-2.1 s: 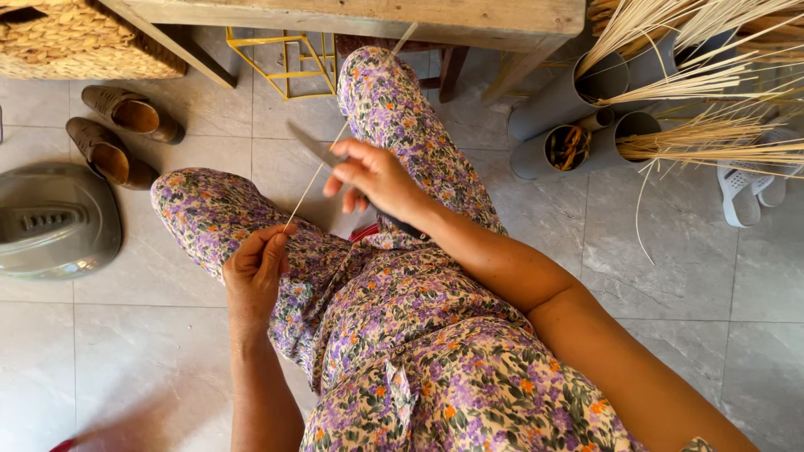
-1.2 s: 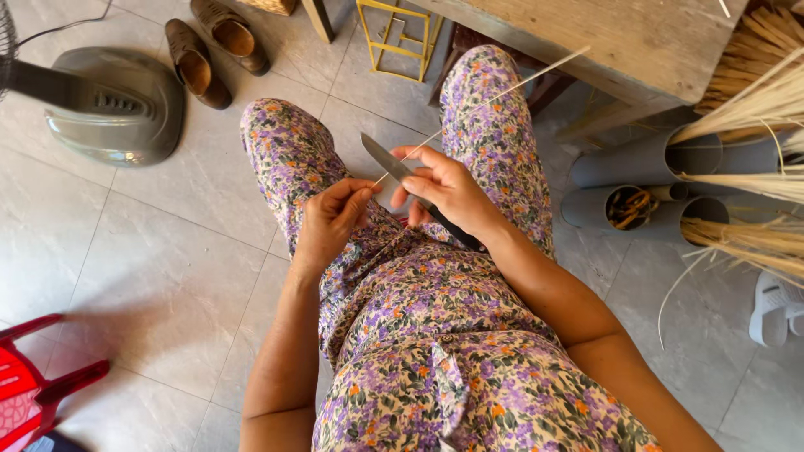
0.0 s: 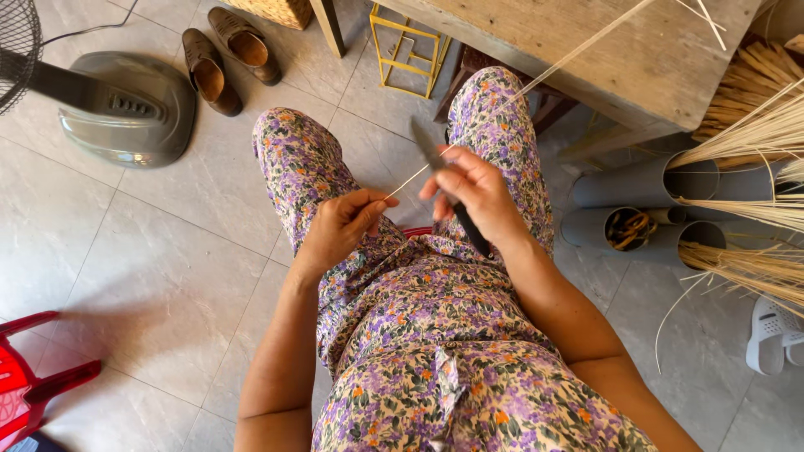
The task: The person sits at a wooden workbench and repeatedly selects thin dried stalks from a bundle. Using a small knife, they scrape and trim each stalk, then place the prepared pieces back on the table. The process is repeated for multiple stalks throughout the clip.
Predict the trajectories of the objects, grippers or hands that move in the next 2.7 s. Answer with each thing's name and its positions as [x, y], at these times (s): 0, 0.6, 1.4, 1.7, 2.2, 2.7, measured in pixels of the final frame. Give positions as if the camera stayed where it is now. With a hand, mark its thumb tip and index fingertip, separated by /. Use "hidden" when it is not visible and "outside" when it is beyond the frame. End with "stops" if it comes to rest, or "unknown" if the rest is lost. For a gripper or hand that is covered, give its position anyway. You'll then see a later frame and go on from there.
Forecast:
small knife with black handle: [450, 188] [580, 92] [530, 77] [507, 79] [510, 70] [509, 69]
thin dried stalk: [471, 129] [476, 76] outside outside outside outside
left hand: [379, 203]/[388, 203] [297, 161]/[303, 156] [426, 18]/[424, 15] [426, 7]/[426, 4] outside outside
right hand: [445, 174]/[434, 154] [589, 64]/[583, 50] [542, 48]/[539, 35] [514, 49]/[512, 37] [518, 44]/[517, 33] [517, 42]/[515, 33]

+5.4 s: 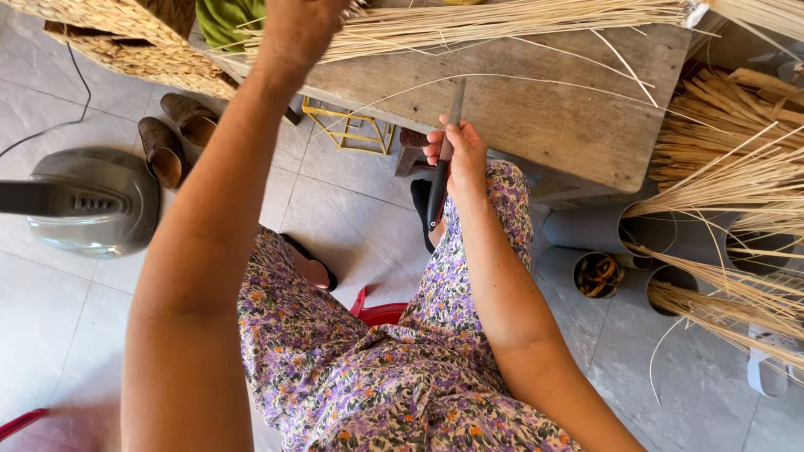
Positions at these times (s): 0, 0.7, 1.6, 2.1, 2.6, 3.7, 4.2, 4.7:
small knife with black handle: [446, 153] [484, 145] [475, 141] [472, 144] [472, 143] [454, 150] [447, 183] [386, 324]
thin dried stalk: hidden [492, 86] [468, 81] stops
thin dried stalk: hidden hidden hidden hidden [468, 25] [440, 60] stops
thin dried stalk: hidden hidden hidden hidden hidden hidden [335, 136] [367, 265]
left hand: outside/[355, 3] [448, 94]/[456, 86] [419, 24]/[415, 25] unknown
right hand: [452, 122]/[444, 118] [502, 121]/[497, 115] [489, 120]/[483, 113] [483, 121]/[479, 115] [485, 119]/[480, 113] [464, 119]/[460, 111] [445, 161]/[440, 143] [360, 311]/[351, 255]

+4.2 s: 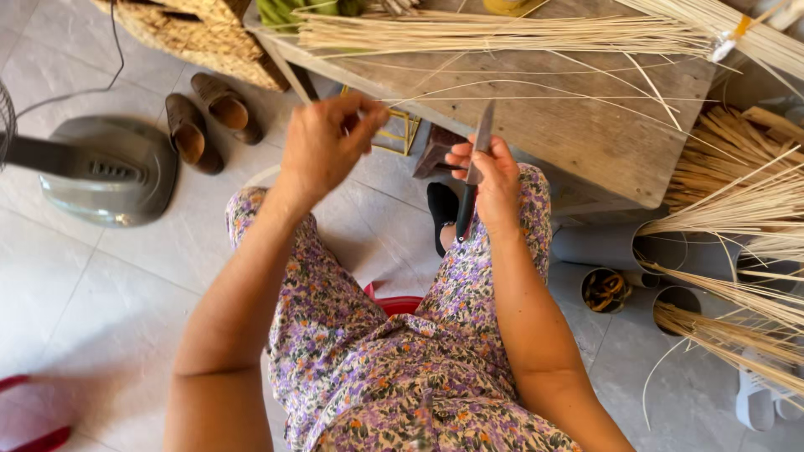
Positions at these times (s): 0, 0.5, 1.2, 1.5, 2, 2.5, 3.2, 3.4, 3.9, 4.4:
small knife with black handle: [474, 172] [413, 277] [409, 278] [488, 237] [521, 229] [537, 229] [468, 256] [519, 230] [460, 285] [475, 252]
thin dried stalk: [402, 98] [404, 221] [390, 233] [367, 260] [369, 273] [309, 277] [373, 268] [366, 267] [329, 281] [370, 261]
left hand: [384, 111]/[379, 113] [352, 267]/[357, 263] [346, 280]/[352, 277] [312, 302]/[321, 298] [306, 327]/[319, 320] [272, 325]/[287, 315] [319, 317]/[331, 308] [303, 323]/[315, 314] [313, 305]/[325, 297] [313, 310]/[322, 300]
right hand: [476, 151]/[473, 136] [394, 259]/[390, 212] [388, 257]/[378, 235] [479, 210]/[475, 188] [515, 204]/[513, 189] [542, 182]/[538, 164] [453, 226]/[450, 218] [513, 203]/[510, 192] [439, 258]/[423, 231] [463, 224]/[456, 209]

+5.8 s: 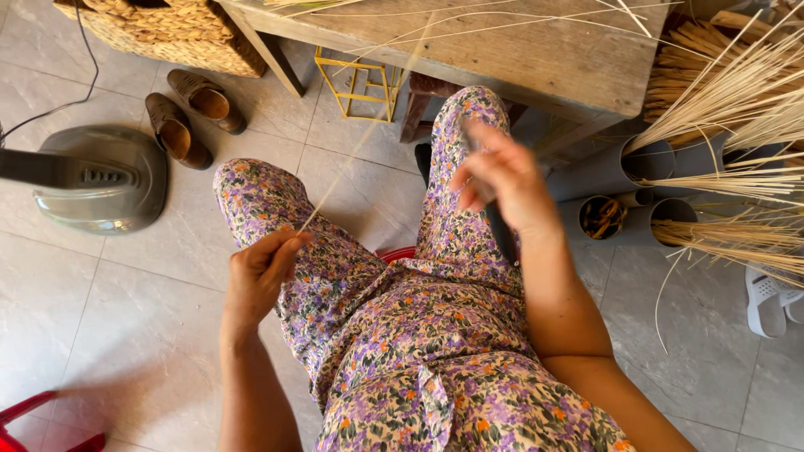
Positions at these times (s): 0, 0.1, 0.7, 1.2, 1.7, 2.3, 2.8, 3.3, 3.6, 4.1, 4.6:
small knife with black handle: [487, 191] [428, 225] [520, 167] [425, 237] [406, 230] [411, 226] [429, 216] [525, 168] [434, 247] [476, 189] [459, 216]
thin dried stalk: [333, 186] [359, 194] [343, 200] [9, 261] [381, 181] [399, 160] [386, 194] [352, 195] [367, 185] [376, 208] [351, 196]
left hand: [297, 240]/[308, 236] [325, 235]/[333, 230] [289, 248]/[301, 245] outside [342, 214]/[344, 194] [362, 239]/[371, 227] [343, 242]/[353, 243] [293, 256]/[306, 252] [329, 237]/[341, 235] [318, 255]/[330, 253] [315, 242]/[328, 237]
right hand: [475, 157]/[462, 126] [414, 210]/[396, 173] [523, 127]/[515, 110] [407, 217]/[383, 209] [389, 209]/[373, 180] [396, 206]/[379, 181] [412, 194]/[395, 180] [532, 126]/[526, 104] [407, 220]/[389, 185] [467, 158]/[455, 150] [440, 192]/[425, 161]

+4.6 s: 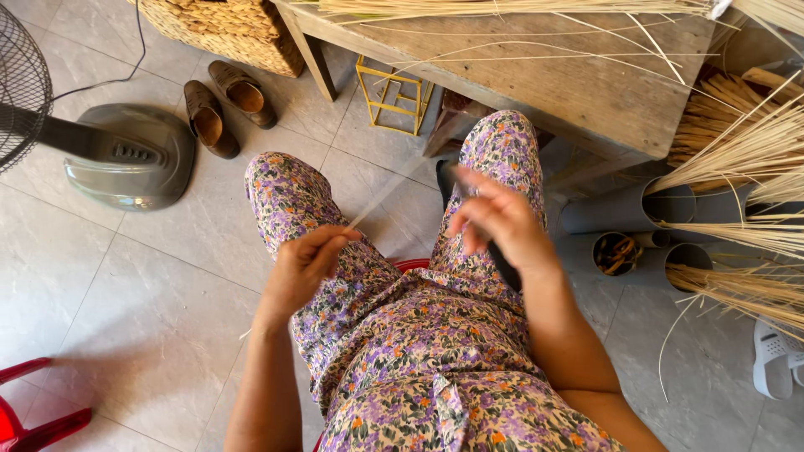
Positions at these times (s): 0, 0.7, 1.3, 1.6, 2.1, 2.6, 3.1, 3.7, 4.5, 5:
small knife with black handle: [486, 230] [510, 209] [433, 259] [457, 238] [567, 197] [459, 244] [571, 196] [487, 205] [569, 119] [493, 123]
thin dried stalk: [383, 198] [384, 223] [403, 223] [383, 229] [309, 210] [407, 217] [364, 190] [475, 162] [539, 47] [564, 67]
left hand: [344, 239]/[356, 236] [325, 258]/[337, 254] [365, 247]/[376, 246] [356, 246]/[366, 248] [287, 244]/[301, 237] [370, 240]/[378, 239] [309, 241]/[319, 236] [356, 222]/[362, 211] [410, 49]/[412, 43] [451, 31]/[453, 25]
right hand: [471, 204]/[458, 173] [506, 178]/[494, 165] [415, 239]/[398, 214] [439, 210]/[426, 196] [573, 152]/[568, 130] [437, 215]/[422, 204] [579, 154]/[572, 134] [479, 176]/[466, 158] [581, 79]/[576, 76] [501, 91]/[491, 84]

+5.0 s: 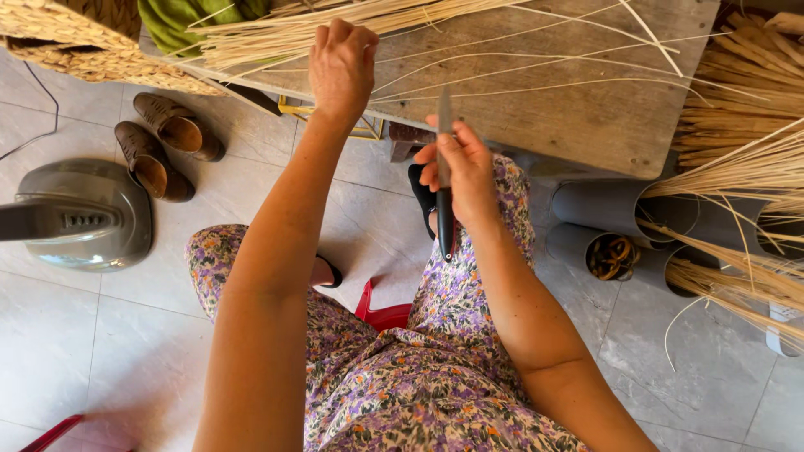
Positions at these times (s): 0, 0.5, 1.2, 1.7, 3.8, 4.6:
small knife with black handle: [445, 172] [436, 164] [440, 163] [447, 161] [441, 172] [374, 312]
thin dried stalk: hidden hidden hidden hidden [350, 15] [363, 258]
left hand: [371, 47]/[372, 40] [436, 27]/[418, 14] outside unknown
right hand: [445, 133]/[433, 120] [436, 122]/[421, 117] [440, 121]/[426, 115] [449, 121]/[435, 113] [437, 128]/[426, 119] [346, 291]/[333, 272]

